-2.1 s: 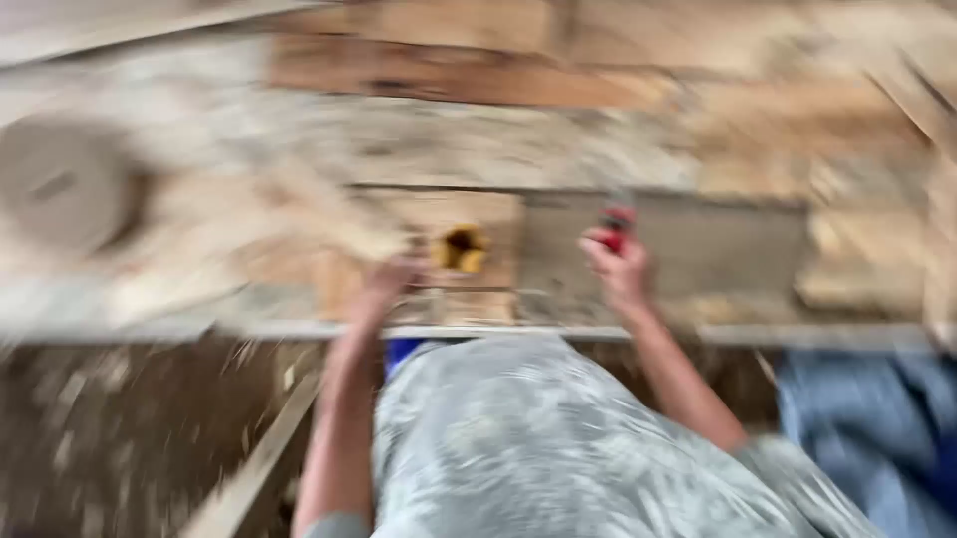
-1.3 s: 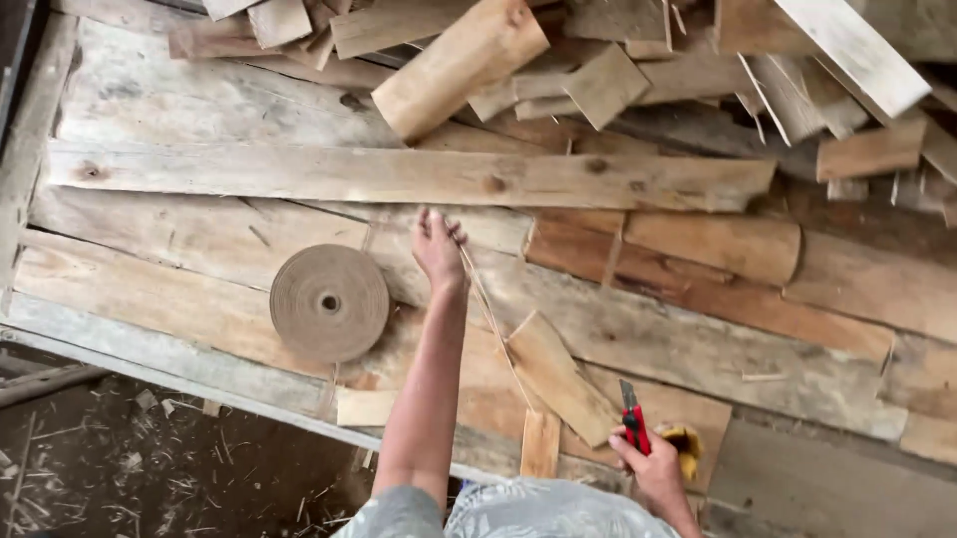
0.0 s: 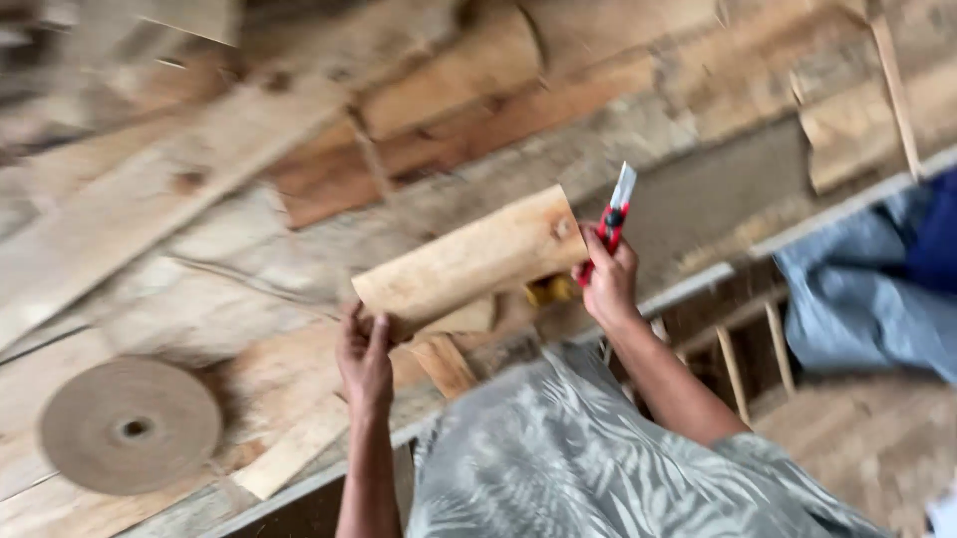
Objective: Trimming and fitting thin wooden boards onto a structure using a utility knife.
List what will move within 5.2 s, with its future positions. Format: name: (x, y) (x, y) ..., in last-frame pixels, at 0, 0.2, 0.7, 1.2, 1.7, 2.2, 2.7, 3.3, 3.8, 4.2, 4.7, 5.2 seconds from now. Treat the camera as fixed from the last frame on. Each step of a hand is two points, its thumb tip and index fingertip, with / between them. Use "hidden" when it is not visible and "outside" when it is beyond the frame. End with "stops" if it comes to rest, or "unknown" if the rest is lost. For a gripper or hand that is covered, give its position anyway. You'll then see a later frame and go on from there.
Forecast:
red utility knife: (610, 224) (680, 238) (756, 187) (722, 200) (711, 206) (702, 198) (750, 168) (733, 160) (686, 144) (613, 154) (366, 114) (278, 101)
short tan veneer piece with a knot: (471, 260) (558, 257) (654, 221) (651, 234) (643, 235) (637, 230) (654, 208) (632, 201) (596, 190) (504, 207) (304, 179) outside
left hand: (380, 318)/(364, 298) (477, 296)/(458, 281) (611, 246)/(609, 233) (610, 288)/(609, 265) (631, 272)/(630, 242) (622, 268)/(631, 229) (635, 244)/(617, 232) (612, 241)/(584, 234) (561, 251)/(564, 250) (444, 296)/(444, 293) (190, 280)/(198, 271) outside
right hand: (588, 227)/(583, 227) (662, 240)/(658, 242) (729, 193)/(741, 191) (707, 213)/(715, 212) (703, 218)/(714, 215) (693, 212)/(701, 207) (740, 184)/(725, 174) (712, 180)/(715, 160) (672, 161)/(670, 152) (620, 165)/(588, 154) (336, 135)/(352, 127) (254, 125)/(263, 115)

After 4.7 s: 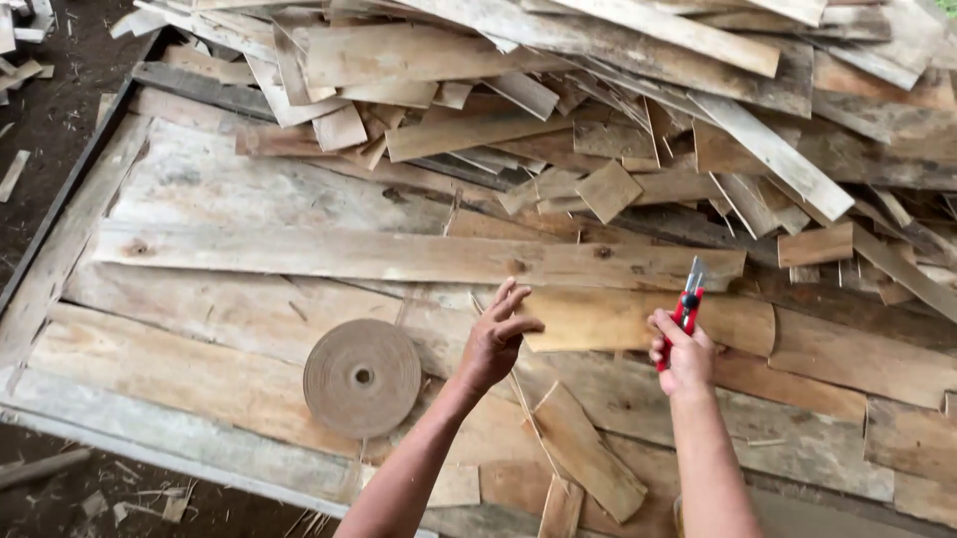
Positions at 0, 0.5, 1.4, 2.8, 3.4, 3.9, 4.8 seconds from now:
red utility knife: (683, 314) (630, 275) (769, 103) outside outside outside outside
short tan veneer piece with a knot: (598, 320) (562, 140) (565, 140) hidden hidden hidden hidden
long gray mottled veneer board: (576, 33) (576, 33) (473, 40) (591, 257) (691, 404) (825, 529) outside
left hand: (519, 328)/(540, 328) (480, 113)/(477, 112) (480, 64)/(485, 82) (549, 249)/(547, 244) (605, 378)/(606, 370) (645, 427)/(637, 418) (804, 535)/(770, 499)
right hand: (655, 313)/(664, 314) (608, 278)/(610, 275) (728, 110)/(734, 104) (892, 425)/(938, 446) outside outside outside

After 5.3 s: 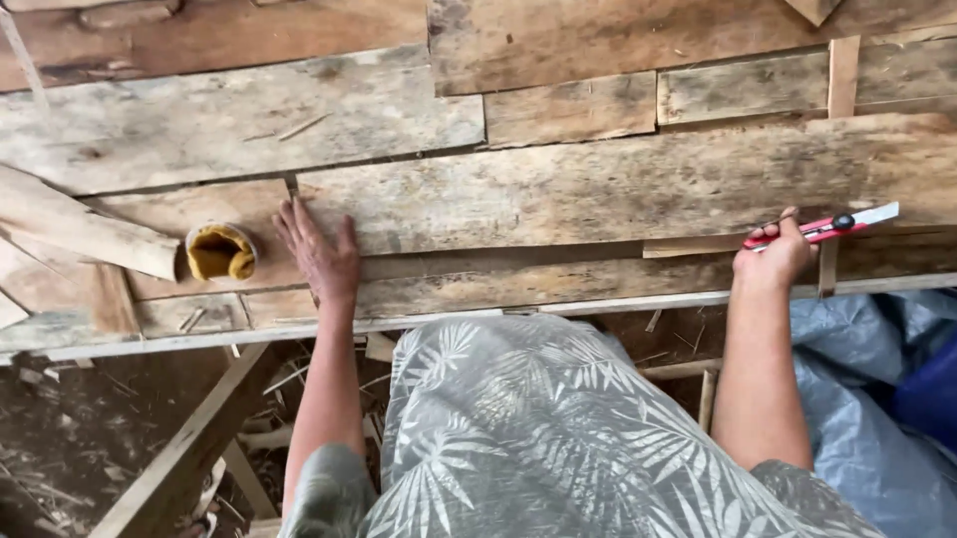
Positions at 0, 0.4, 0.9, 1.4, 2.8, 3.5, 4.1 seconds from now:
red utility knife: (824, 229) (826, 217) (822, 222) (817, 220) (812, 204) (773, 227) (768, 179)
long gray mottled veneer board: (628, 182) (633, 181) (656, 181) (655, 184) (660, 175) (674, 172) (668, 168)
left hand: (347, 214)/(293, 198) (342, 201)/(295, 193) (337, 205)/(298, 191) (398, 196)/(337, 171) (579, 185)/(580, 140) (633, 197)/(625, 134) (638, 197)/(603, 123)
right hand: (787, 210)/(803, 225) (782, 208)/(806, 213) (790, 210)/(816, 219) (787, 205)/(807, 213) (779, 196)/(800, 202) (759, 241)/(765, 229) (752, 187)/(770, 180)

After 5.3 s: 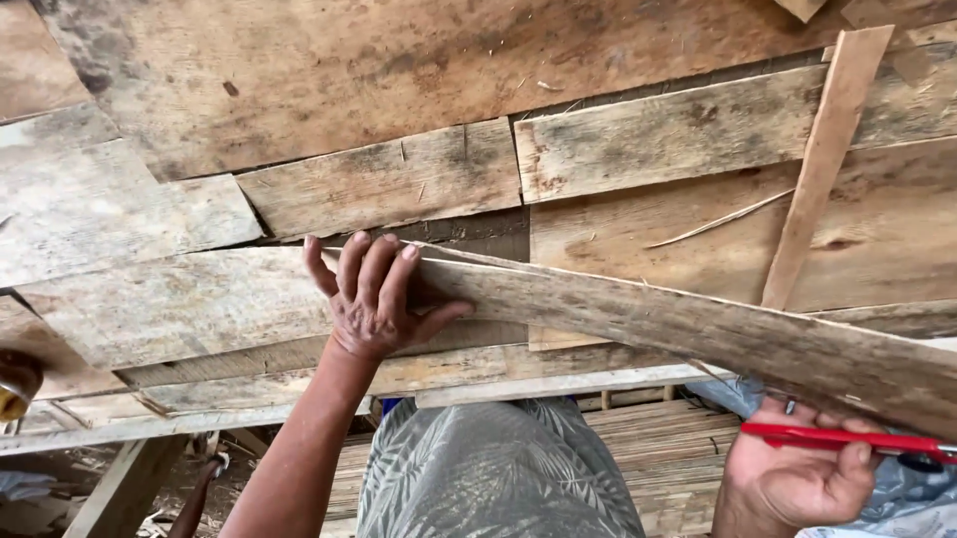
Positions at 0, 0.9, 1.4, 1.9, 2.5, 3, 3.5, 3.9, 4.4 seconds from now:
red utility knife: (860, 444) (817, 292) (827, 288) (779, 324) (542, 296) (549, 299) (627, 234) (656, 295) (642, 211)
long gray mottled veneer board: (516, 296) (587, 254) (554, 246) (517, 262) (496, 289) (496, 291) (507, 265) (507, 276) (507, 251)
left hand: (476, 308)/(413, 254) (481, 306)/(422, 190) (484, 296)/(454, 214) (485, 315)/(458, 202) (477, 338)/(457, 222) (478, 343)/(445, 213) (487, 305)/(448, 225) (474, 293)/(458, 263) (482, 292)/(467, 223)
right hand: (857, 449)/(851, 427) (780, 291)/(783, 292) (787, 288)/(805, 282) (739, 332)/(752, 332) (547, 332)/(562, 291) (553, 335)/(570, 295) (635, 245)/(637, 223) (658, 290)/(664, 281) (648, 213)/(656, 195)

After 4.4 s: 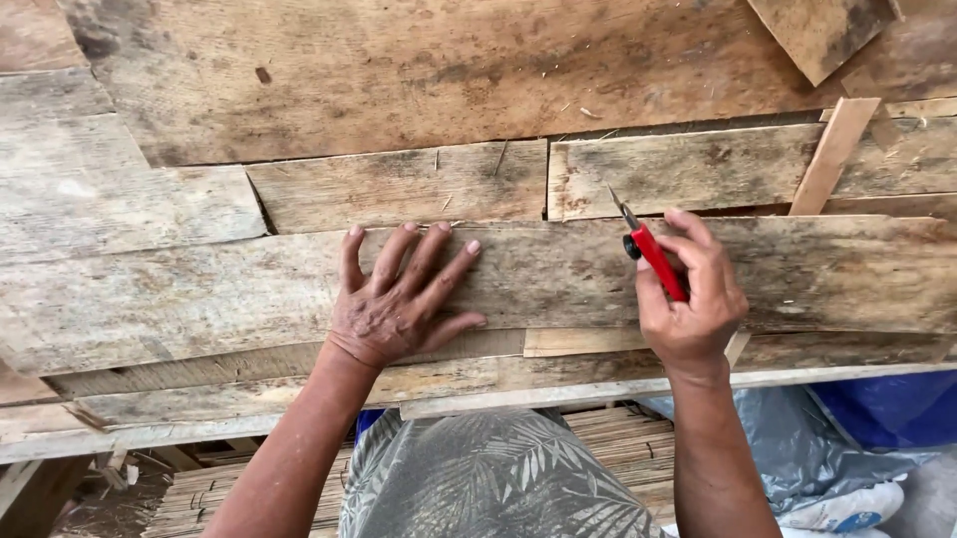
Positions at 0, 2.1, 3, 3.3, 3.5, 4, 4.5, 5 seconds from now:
red utility knife: (648, 248) (539, 325) (557, 341) (539, 296) (540, 293) (534, 329) (527, 362) (550, 320)
long gray mottled veneer board: (516, 276) hidden (496, 315) (490, 306) (487, 307) (490, 301) (496, 298) (494, 307)
right hand: (652, 250)/(663, 235) (539, 358)/(564, 327) (560, 368)/(583, 334) (545, 328)/(564, 296) (541, 328)/(562, 295) (535, 365)/(548, 328) (526, 401)/(541, 366) (559, 354)/(572, 316)

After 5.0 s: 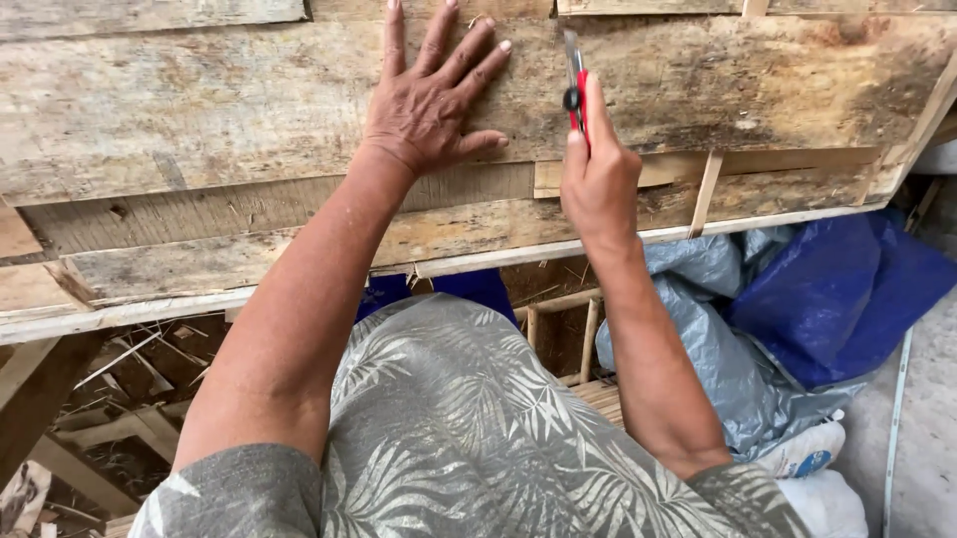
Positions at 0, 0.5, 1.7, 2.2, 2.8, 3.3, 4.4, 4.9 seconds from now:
red utility knife: (576, 93) (566, 72) (549, 154) (548, 187) (761, 161) (870, 140) (902, 165) (898, 167)
long gray mottled veneer board: (523, 90) (518, 85) (515, 92) (516, 93) (262, 113) (270, 109) (294, 103) (288, 109)
mottled veneer offcut: hidden hidden hidden hidden (724, 100) (761, 90) (778, 72) (769, 61)
left hand: (512, 146)/(511, 41) (510, 137)/(508, 40) (512, 135)/(506, 39) (512, 134)/(509, 40) (511, 141)/(508, 39) (512, 141)/(507, 40) (518, 136)/(504, 30) (514, 136)/(481, 17)
right hand: (585, 129)/(596, 82) (570, 118)/(586, 61) (550, 199)/(563, 145) (546, 232)/(559, 182) (717, 165)/(737, 159) (814, 136)/(854, 134) (949, 117)/outside (935, 129)/(945, 125)

